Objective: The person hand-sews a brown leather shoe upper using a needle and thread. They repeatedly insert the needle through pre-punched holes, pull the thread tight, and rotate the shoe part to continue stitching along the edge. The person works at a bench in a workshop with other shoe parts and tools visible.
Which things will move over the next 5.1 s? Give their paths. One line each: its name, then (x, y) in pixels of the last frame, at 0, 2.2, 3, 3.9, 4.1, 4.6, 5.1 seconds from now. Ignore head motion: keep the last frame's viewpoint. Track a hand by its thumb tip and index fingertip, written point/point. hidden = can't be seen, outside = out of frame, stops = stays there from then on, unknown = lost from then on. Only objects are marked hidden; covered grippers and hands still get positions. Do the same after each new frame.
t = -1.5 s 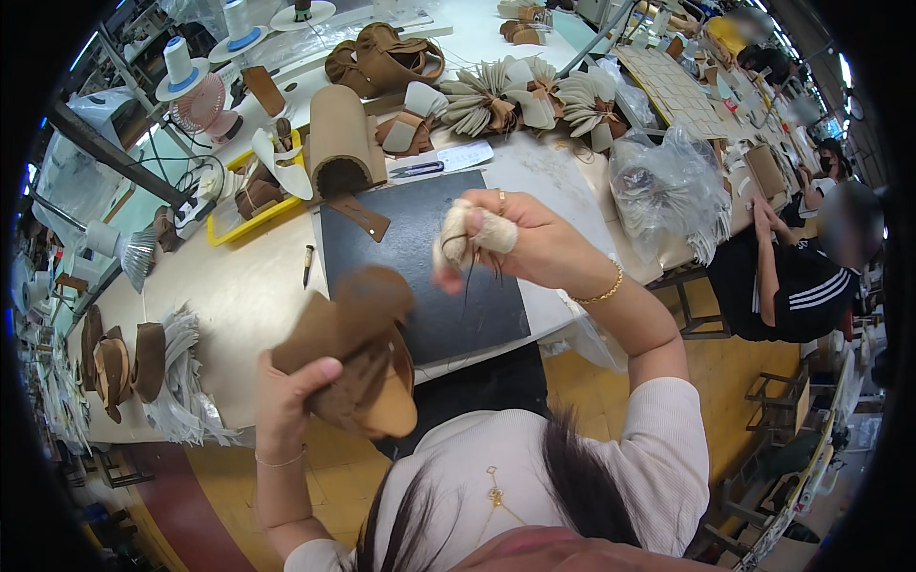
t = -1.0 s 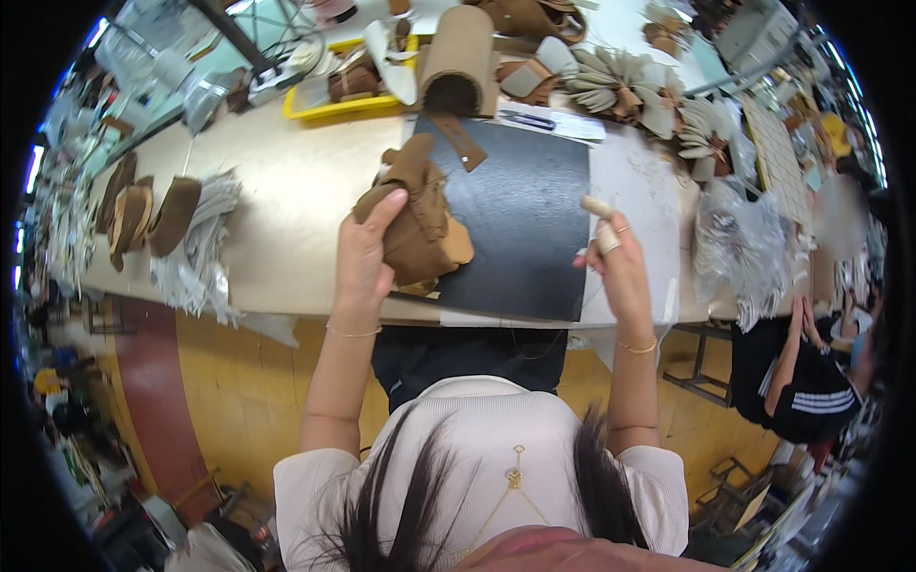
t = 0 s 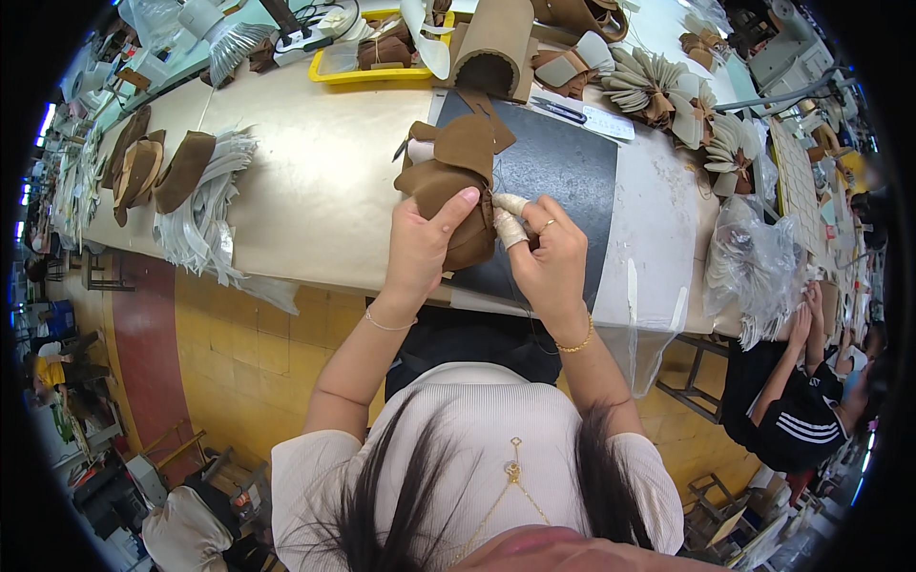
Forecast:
brown leather shoe upper: (452, 193) (477, 266) (471, 265) (333, 289) (296, 285) (337, 354) (354, 312)
sewing needle with dark thread: (491, 202) hidden hidden (822, 271) (849, 333) (868, 413) hidden
left hand: (470, 193)/(472, 184) (478, 287)/(474, 262) (490, 271)/(483, 253) (306, 322)/(293, 291) (276, 338)/(263, 307) (318, 397)/(315, 372) (349, 343)/(349, 310)
right hand: (504, 219)/(504, 200) (499, 261)/(495, 264) (508, 233)/(508, 231) (837, 264)/(836, 267) (857, 330)/(854, 332) (873, 402)/(875, 391) unknown

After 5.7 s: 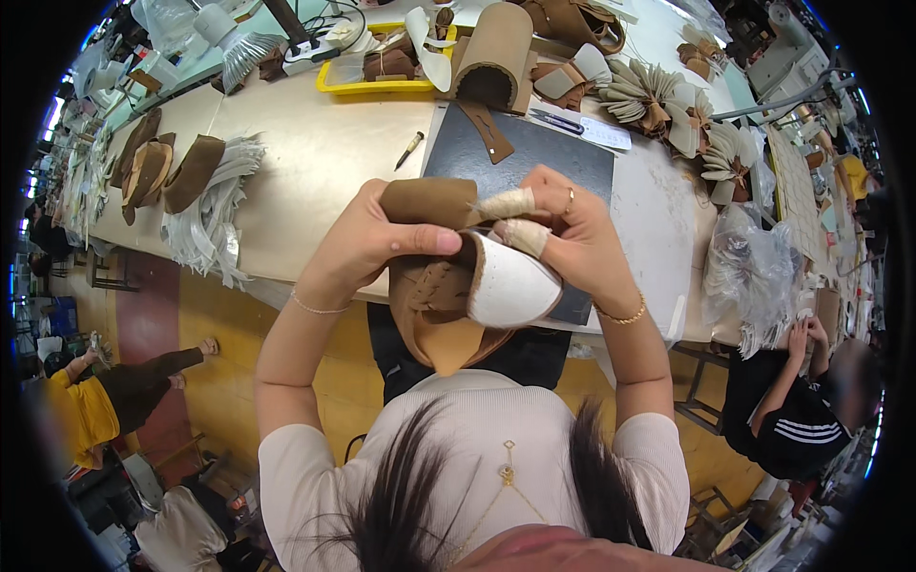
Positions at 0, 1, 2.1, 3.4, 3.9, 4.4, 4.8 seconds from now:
brown leather shoe upper: (458, 272) (488, 289) (496, 243) (290, 286) (353, 262) (363, 225) (390, 237)
sewing needle with dark thread: (482, 226) hidden (523, 222) (868, 251) (630, 209) (523, 206) (406, 219)
left hand: (462, 245)/(469, 210) (489, 242)/(498, 228) (497, 199)/(493, 185) (264, 296)/(256, 283) (315, 226)/(328, 205) (352, 204)/(355, 191) (369, 207)/(373, 185)
right hand: (498, 233)/(482, 208) (531, 285)/(528, 227) (561, 226)/(570, 207) (870, 231)/(870, 228) (636, 205)/(633, 173) (523, 211)/(509, 187) (445, 257)/(427, 220)

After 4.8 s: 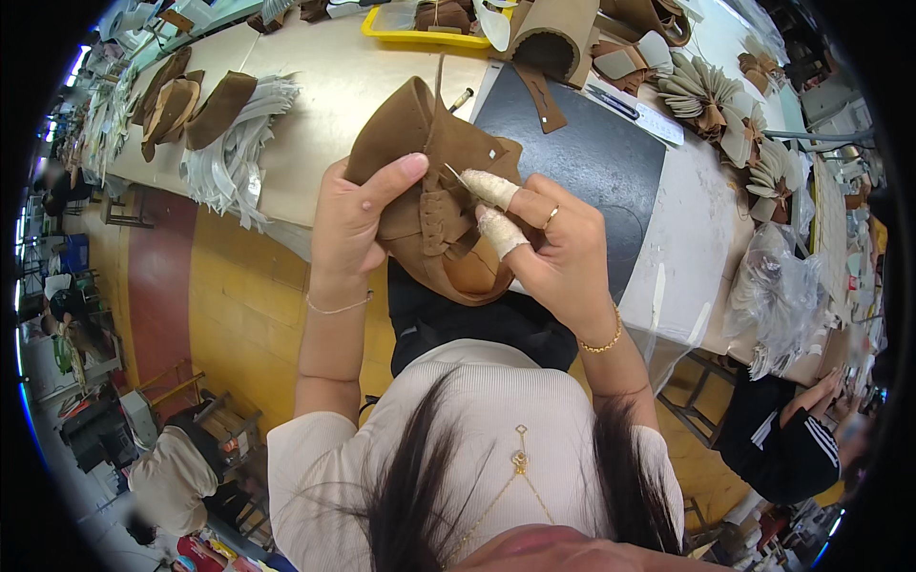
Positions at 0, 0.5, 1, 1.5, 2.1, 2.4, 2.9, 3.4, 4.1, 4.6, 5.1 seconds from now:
brown leather shoe upper: (437, 193) (449, 182) (476, 202) (489, 195) (510, 190) (500, 219) (491, 254) (468, 249) (401, 229) (287, 184) (355, 193)
sewing needle with dark thread: (457, 176) (480, 194) (522, 213) (531, 214) (538, 226) hidden hidden hidden (831, 278) (864, 360) (783, 123)
left hand: (418, 157)/(424, 133) (444, 161)/(454, 149) (483, 165)/(496, 160) (494, 173)/(506, 170) (512, 206)/(517, 189) (500, 206)/(512, 176) (510, 257)/(510, 228) (483, 242)/(482, 219) (375, 226)/(359, 177) (266, 164)/(273, 145) (368, 159)/(377, 142)
right hand: (493, 223)/(480, 180) (501, 219)/(493, 185) (518, 220)/(527, 195) (524, 228)/(533, 204) (523, 242)/(560, 205) (526, 219)/(566, 175) (514, 237)/(515, 233) (482, 234)/(495, 229) (836, 274)/(837, 270) (866, 350)/(870, 349) (784, 143)/(784, 118)

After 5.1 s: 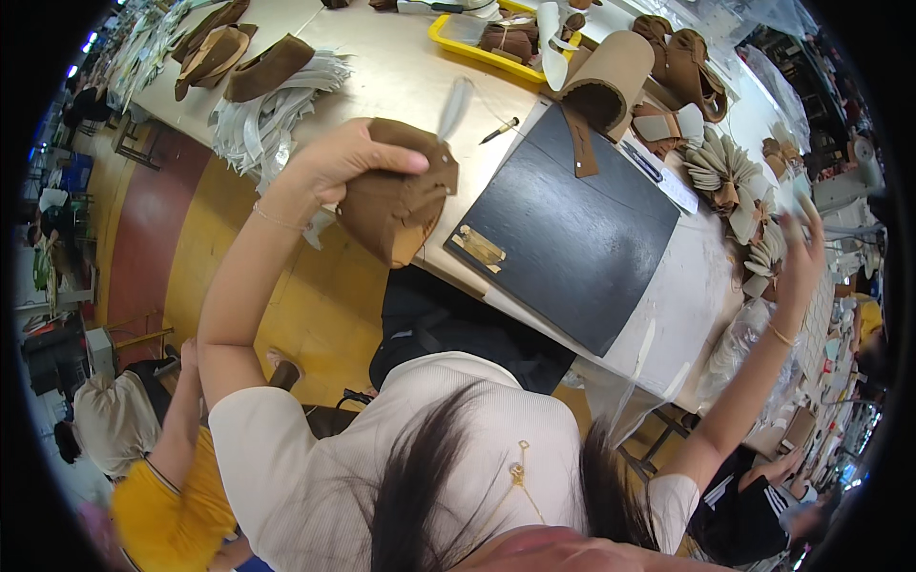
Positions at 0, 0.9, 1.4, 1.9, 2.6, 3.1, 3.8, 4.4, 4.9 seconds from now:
brown leather shoe upper: (398, 189) (479, 266) (478, 258) (505, 207) (348, 124) (312, 124) (457, 171) (525, 203) (524, 209)
sewing needle with dark thread: (792, 212) (533, 254) (543, 251) (552, 226) (805, 445) (758, 373) (614, 233) (543, 211) (543, 215)
left hand: (422, 160)/(431, 146) (522, 283)/(531, 243) (526, 245)/(534, 220) (526, 244)/(530, 212) (372, 109)/(343, 118) (328, 103)/(309, 106) (429, 100)/(438, 95) (531, 171)/(537, 161) (529, 178)/(538, 169)
right hand: (789, 229)/(794, 207) (554, 243)/(531, 233) (558, 256)/(566, 161) (555, 246)/(564, 239) (825, 464)/(828, 460) (784, 551)/(803, 543) (635, 248)/(636, 219) (556, 236)/(550, 205) (554, 235)/(550, 212)

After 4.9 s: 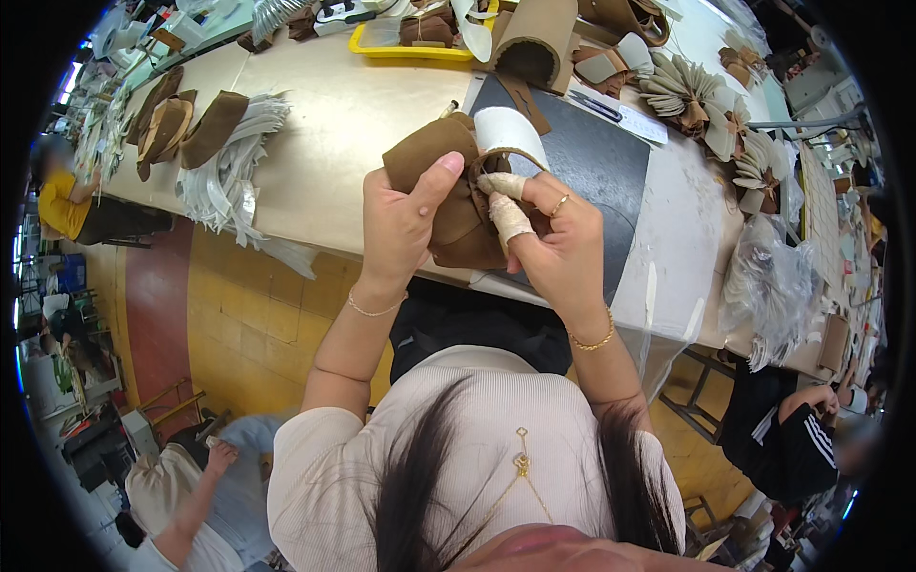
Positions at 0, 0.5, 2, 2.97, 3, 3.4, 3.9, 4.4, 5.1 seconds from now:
brown leather shoe upper: (461, 190) (466, 195) (493, 225) (503, 236) (503, 237) (482, 238) (466, 225) (456, 225) (464, 242)
sewing needle with dark thread: (482, 190) (487, 188) hidden hidden hidden hidden (515, 157) (508, 188) (518, 204)
left hand: (454, 158)/(465, 146) (466, 159)/(471, 151) (522, 176)/(497, 194) (533, 241)/(524, 181) (535, 244)/(526, 183) (509, 252)/(513, 184) (475, 252)/(481, 176) (470, 256)/(468, 171) (493, 238)/(486, 227)
right hand: (500, 207)/(489, 184) (494, 201)/(499, 194) (559, 143)/(565, 111) (558, 198)/(541, 172) (559, 198)/(542, 173) (540, 209)/(519, 176) (542, 167)/(528, 152) (520, 196)/(510, 179) (522, 193)/(524, 194)

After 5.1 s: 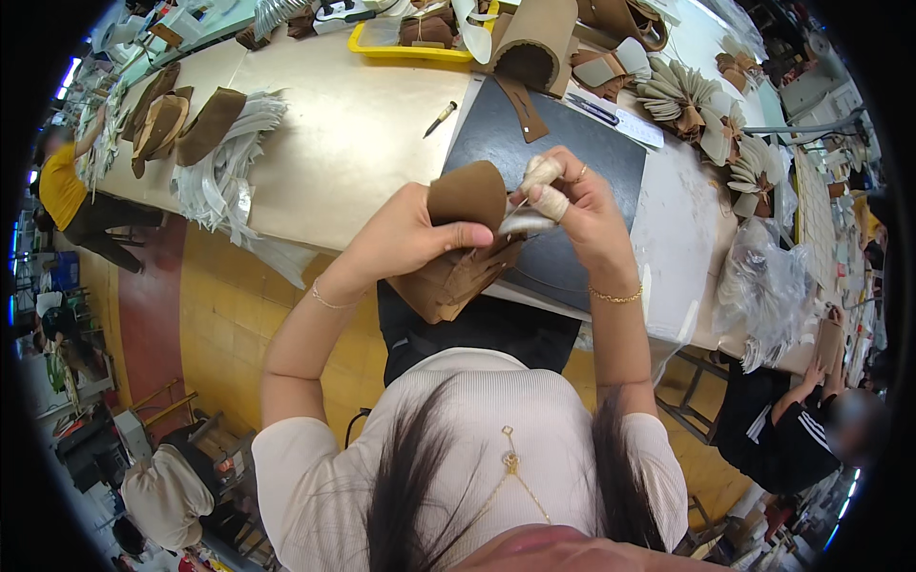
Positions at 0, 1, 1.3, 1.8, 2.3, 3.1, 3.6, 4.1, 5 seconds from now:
brown leather shoe upper: (464, 243) (426, 257) (350, 244) (303, 259) (335, 265) (470, 274) (490, 272) (493, 271) (490, 225)
sewing needle with dark thread: (518, 206) (677, 191) (841, 227) (865, 308) (837, 296) (536, 226) hidden hidden (504, 193)
left hand: (493, 239)/(485, 228) (441, 268)/(432, 235) (344, 263)/(337, 222) (301, 280)/(298, 250) (327, 290)/(330, 248) (482, 203)/(484, 191) (489, 209)/(500, 198) (494, 206)/(501, 195) (501, 175)/(506, 168)
right hand: (522, 194)/(524, 195) (728, 147)/(708, 140) (849, 215)/(850, 208) (858, 319)/(865, 310) (845, 166)/(846, 147) (539, 239)/(526, 215) (545, 242)/(549, 208) (543, 240)/(544, 186) (513, 205)/(513, 174)

